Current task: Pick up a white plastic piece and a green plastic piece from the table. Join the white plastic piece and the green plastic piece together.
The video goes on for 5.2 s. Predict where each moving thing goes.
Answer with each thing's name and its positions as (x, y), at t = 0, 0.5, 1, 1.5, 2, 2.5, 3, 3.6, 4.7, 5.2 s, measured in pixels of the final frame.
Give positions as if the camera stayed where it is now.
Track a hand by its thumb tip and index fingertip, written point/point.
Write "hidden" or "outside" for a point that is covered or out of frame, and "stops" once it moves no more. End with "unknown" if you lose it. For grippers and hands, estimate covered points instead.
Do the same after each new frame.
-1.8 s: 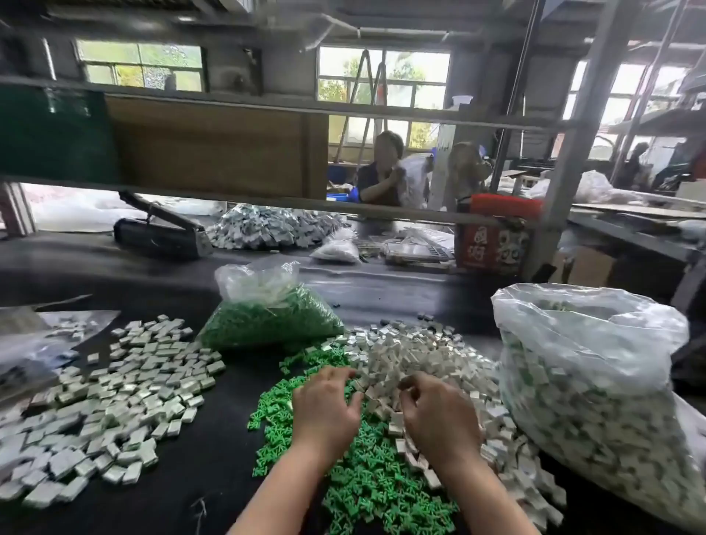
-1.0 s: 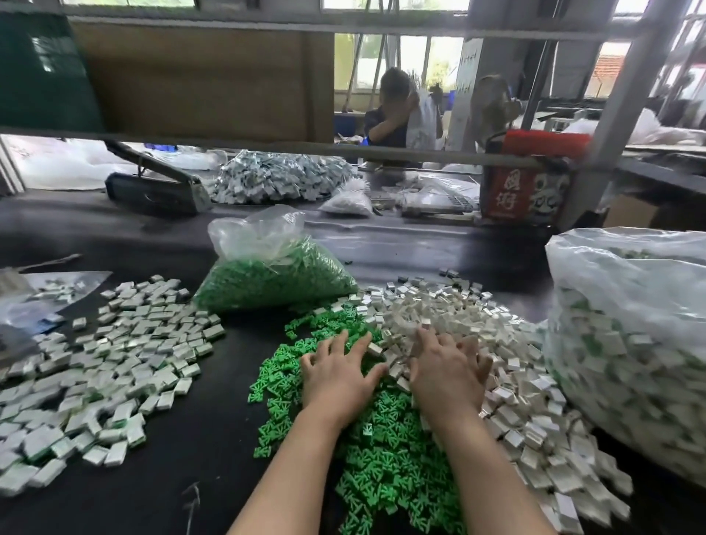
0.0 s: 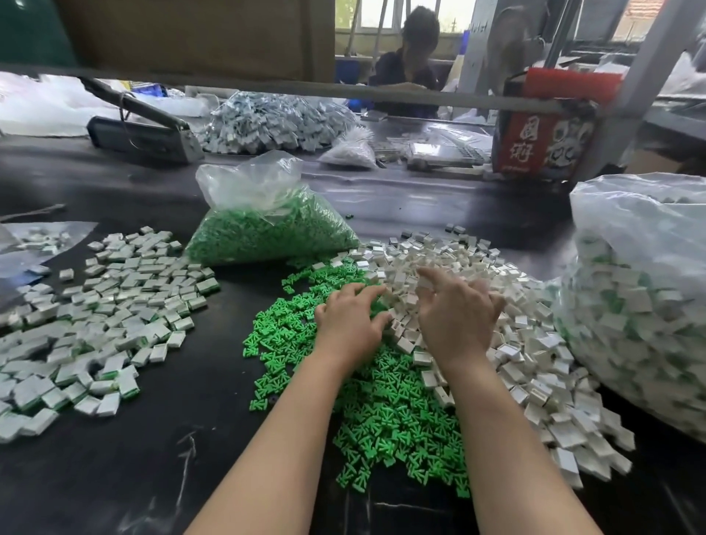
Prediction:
white plastic piece: hidden (380, 281) (359, 283) (365, 279) (363, 278) (375, 270) (372, 273) (374, 265) (383, 268) (384, 275)
green plastic clip: hidden hidden hidden hidden (387, 286) (393, 268) (399, 273) (391, 266) (390, 271) (388, 277)
left hand: (388, 307)/(384, 281) (384, 283)/(387, 279) (357, 283)/(360, 278) (366, 280)/(363, 274) (366, 276)/(359, 272) (377, 274)/(374, 270) (377, 276)/(375, 259) (372, 271)/(366, 262) (383, 274)/(380, 269) (387, 279)/(383, 272)
right hand: (427, 276)/(420, 260) (385, 285)/(389, 260) (357, 325)/(361, 309) (380, 293)/(379, 290) (389, 288)/(388, 282) (397, 268)/(400, 261) (403, 270)/(401, 260) (396, 267)/(394, 261) (391, 276)/(395, 269) (391, 283)/(391, 281)

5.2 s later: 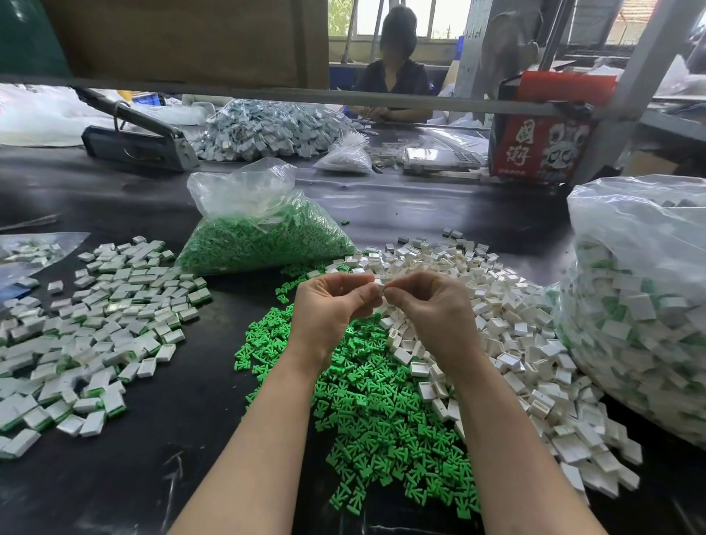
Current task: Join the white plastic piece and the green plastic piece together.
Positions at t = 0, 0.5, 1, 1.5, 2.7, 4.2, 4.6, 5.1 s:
white plastic piece: (378, 283) (378, 289) (383, 284) (384, 291) (378, 290) (391, 270) hidden hidden
left hand: (380, 288)/(377, 280) (379, 292)/(378, 287) (386, 288)/(379, 281) (383, 293)/(387, 315) (380, 298)/(386, 316) (390, 280)/(398, 276) (388, 279)/(393, 287) (389, 279)/(394, 286)
right hand: (385, 292)/(386, 289) (382, 297)/(384, 294) (391, 278)/(386, 297) (392, 280)/(391, 306) (378, 289)/(380, 313) (398, 259)/(360, 291) (388, 267)/(362, 288) (385, 274)/(370, 298)

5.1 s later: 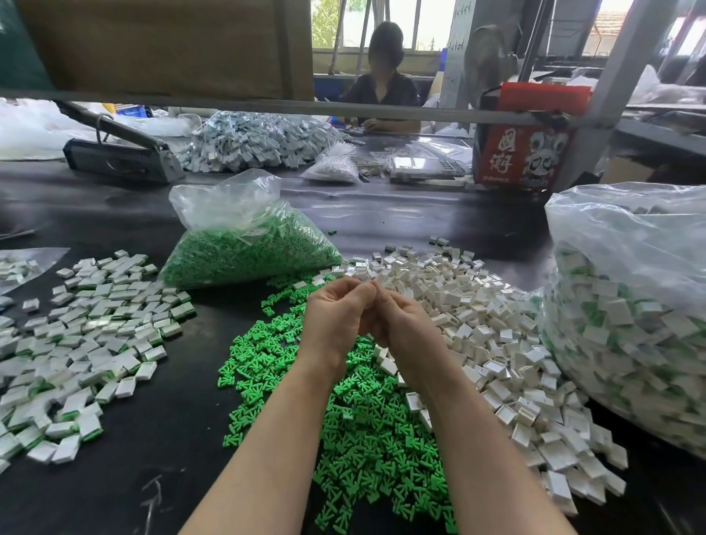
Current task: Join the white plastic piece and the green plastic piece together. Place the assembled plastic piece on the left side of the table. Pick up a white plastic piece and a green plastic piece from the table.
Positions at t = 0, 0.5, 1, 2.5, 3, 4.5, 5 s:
white plastic piece: hidden hidden hidden (363, 286) hidden (210, 328) (210, 328)
left hand: (374, 289)/(378, 296) (373, 291)/(376, 299) (374, 293)/(374, 303) (370, 290)/(372, 288) (214, 321)/(212, 324) (350, 298)/(348, 284) (345, 295)/(333, 279)
right hand: (369, 284)/(354, 310) (369, 285)/(353, 313) (367, 286)/(354, 316) (376, 287)/(354, 309) (393, 306)/(395, 308) (351, 324)/(350, 315) (342, 337)/(341, 334)

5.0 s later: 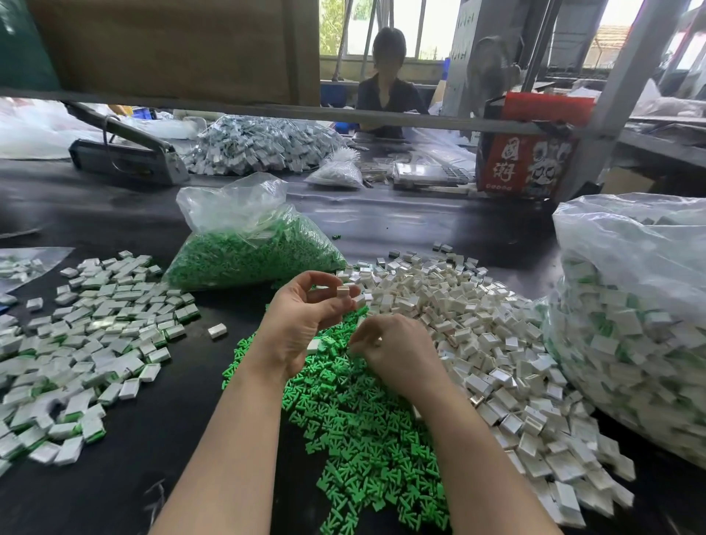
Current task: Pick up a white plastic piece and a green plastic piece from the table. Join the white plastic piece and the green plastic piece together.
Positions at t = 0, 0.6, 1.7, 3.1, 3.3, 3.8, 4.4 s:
white plastic piece: (346, 291) (358, 289) (363, 294) (371, 306) (368, 307) (367, 297) (378, 285)
left hand: (353, 300)/(340, 283) (361, 298)/(353, 287) (364, 299)/(363, 288) (367, 308)/(367, 329) (371, 310)/(372, 328) (374, 304)/(391, 319) (379, 288)/(389, 286)
right hand: (348, 342)/(346, 339) (377, 295)/(381, 285) (376, 293)/(370, 287) (374, 299)/(375, 334) (369, 304)/(362, 337) (369, 295)/(366, 321) (383, 278)/(353, 307)

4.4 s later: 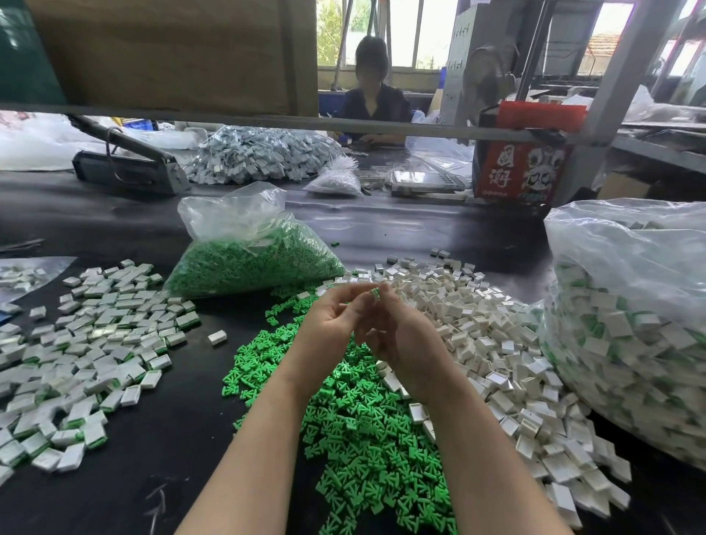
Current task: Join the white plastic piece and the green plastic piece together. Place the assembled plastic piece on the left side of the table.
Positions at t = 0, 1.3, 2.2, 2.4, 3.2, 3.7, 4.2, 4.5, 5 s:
white plastic piece: (375, 290) hidden hidden hidden (377, 291) (376, 291) (255, 316) (203, 327) (203, 327)
left hand: (375, 294)/(385, 291) (364, 301)/(370, 302) (369, 307)/(385, 292) (369, 307)/(385, 291) (376, 305)/(380, 283) (373, 304)/(381, 283) (252, 333)/(250, 320) (336, 345)/(325, 323) (376, 337)/(369, 331)
right hand: (380, 284)/(350, 312) (367, 295)/(348, 320) (364, 297)/(355, 324) (364, 298)/(358, 326) (384, 284)/(364, 315) (383, 283)/(365, 316) (386, 323)/(392, 323) (403, 329)/(403, 323) (374, 320)/(374, 312)

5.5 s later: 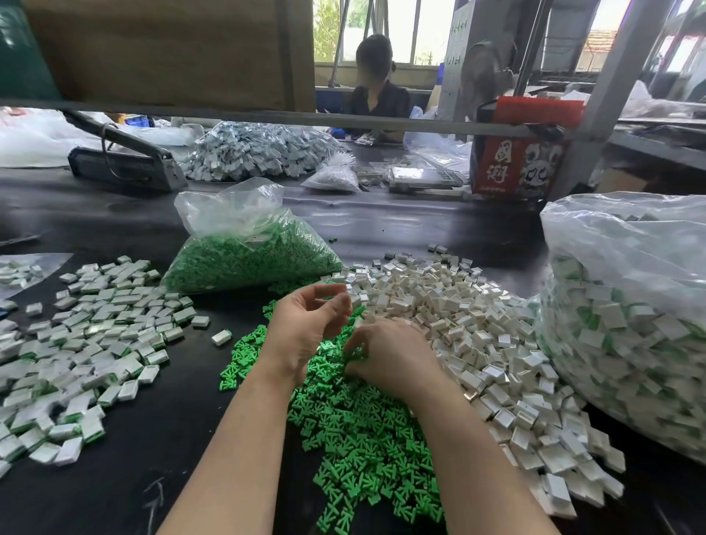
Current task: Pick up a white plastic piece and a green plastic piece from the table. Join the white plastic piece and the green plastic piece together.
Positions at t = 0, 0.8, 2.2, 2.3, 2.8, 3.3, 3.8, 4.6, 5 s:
white plastic piece: (344, 293) (353, 280) (360, 284) (359, 284) (359, 288) (359, 302) stops
left hand: (350, 298)/(347, 293) (347, 289)/(351, 280) (360, 291)/(357, 282) (360, 292)/(356, 283) (362, 297)/(353, 290) (362, 308)/(356, 318) (359, 311)/(362, 326) (361, 310)/(367, 325) (363, 310)/(380, 319)
right hand: (338, 368)/(340, 349) (373, 289)/(373, 279) (375, 286)/(379, 282) (375, 284)/(378, 282) (370, 290)/(373, 286) (364, 302)/(363, 311) (365, 302)/(366, 327) (367, 301)/(367, 329) (363, 305)/(362, 332)

